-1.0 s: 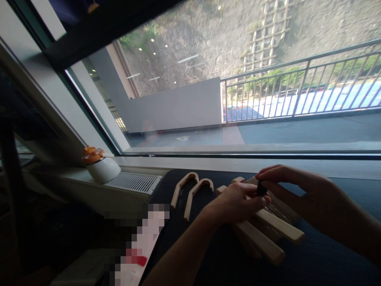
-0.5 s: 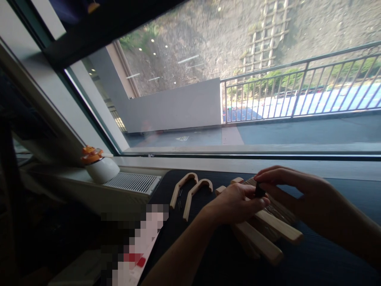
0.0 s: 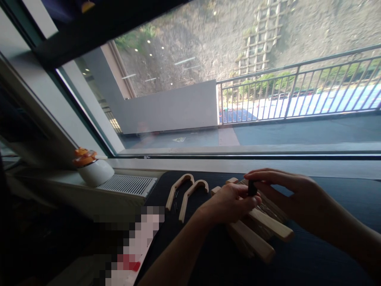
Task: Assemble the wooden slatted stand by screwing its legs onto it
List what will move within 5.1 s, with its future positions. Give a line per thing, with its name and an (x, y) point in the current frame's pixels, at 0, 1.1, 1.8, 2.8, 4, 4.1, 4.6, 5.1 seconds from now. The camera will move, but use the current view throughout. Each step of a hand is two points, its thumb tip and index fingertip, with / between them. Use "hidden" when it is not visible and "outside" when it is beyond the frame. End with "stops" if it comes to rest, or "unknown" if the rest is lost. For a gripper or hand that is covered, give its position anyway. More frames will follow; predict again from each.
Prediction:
right hand: (259, 184)/(247, 181) (253, 184)/(250, 184) (250, 186)/(249, 184) (255, 184)/(247, 181) (254, 187)/(244, 183) (251, 186)/(248, 185) (254, 184)/(248, 180) (255, 182)/(249, 178)

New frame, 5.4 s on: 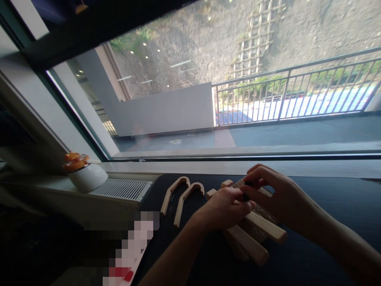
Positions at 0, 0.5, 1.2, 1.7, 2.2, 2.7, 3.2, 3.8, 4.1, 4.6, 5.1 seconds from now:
wooden slatted stand with legs: (247, 222) (247, 223) (247, 222) (246, 221) (251, 220) (266, 251) outside outside outside outside outside
small black screwdriver: (246, 193) (245, 191) (247, 191) (253, 202) (276, 231) (301, 285) outside outside outside outside outside
left hand: (254, 207)/(254, 210) (253, 203)/(252, 209) (252, 205)/(251, 211) (219, 202)/(211, 201) (234, 204)/(221, 195) (240, 250)/(231, 215) (243, 270)/(238, 238) (243, 269)/(237, 242) unknown
right hand: (244, 187)/(246, 187) (246, 187)/(243, 186) (245, 183)/(245, 180) (254, 188)/(247, 184) (286, 221)/(279, 220) outside outside outside outside outside outside

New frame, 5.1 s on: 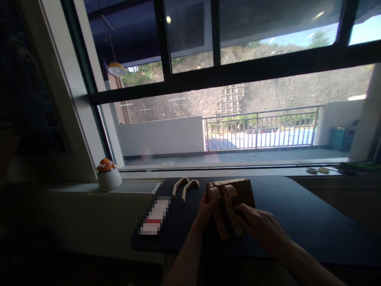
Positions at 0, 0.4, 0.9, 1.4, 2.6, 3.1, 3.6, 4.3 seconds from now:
right hand: (239, 214)/(236, 214) (248, 216)/(241, 219) (247, 216)/(240, 212) (246, 213)/(248, 218) (252, 215)/(243, 220) (251, 216)/(244, 209) (245, 211)/(249, 215) (253, 213)/(249, 218)

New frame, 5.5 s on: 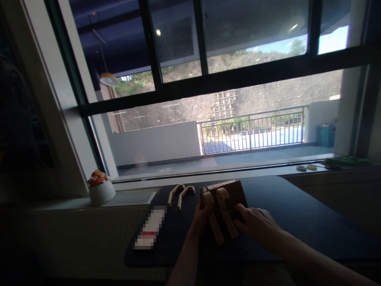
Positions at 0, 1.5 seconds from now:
left hand: (213, 203)/(211, 196) (220, 211)/(212, 197)

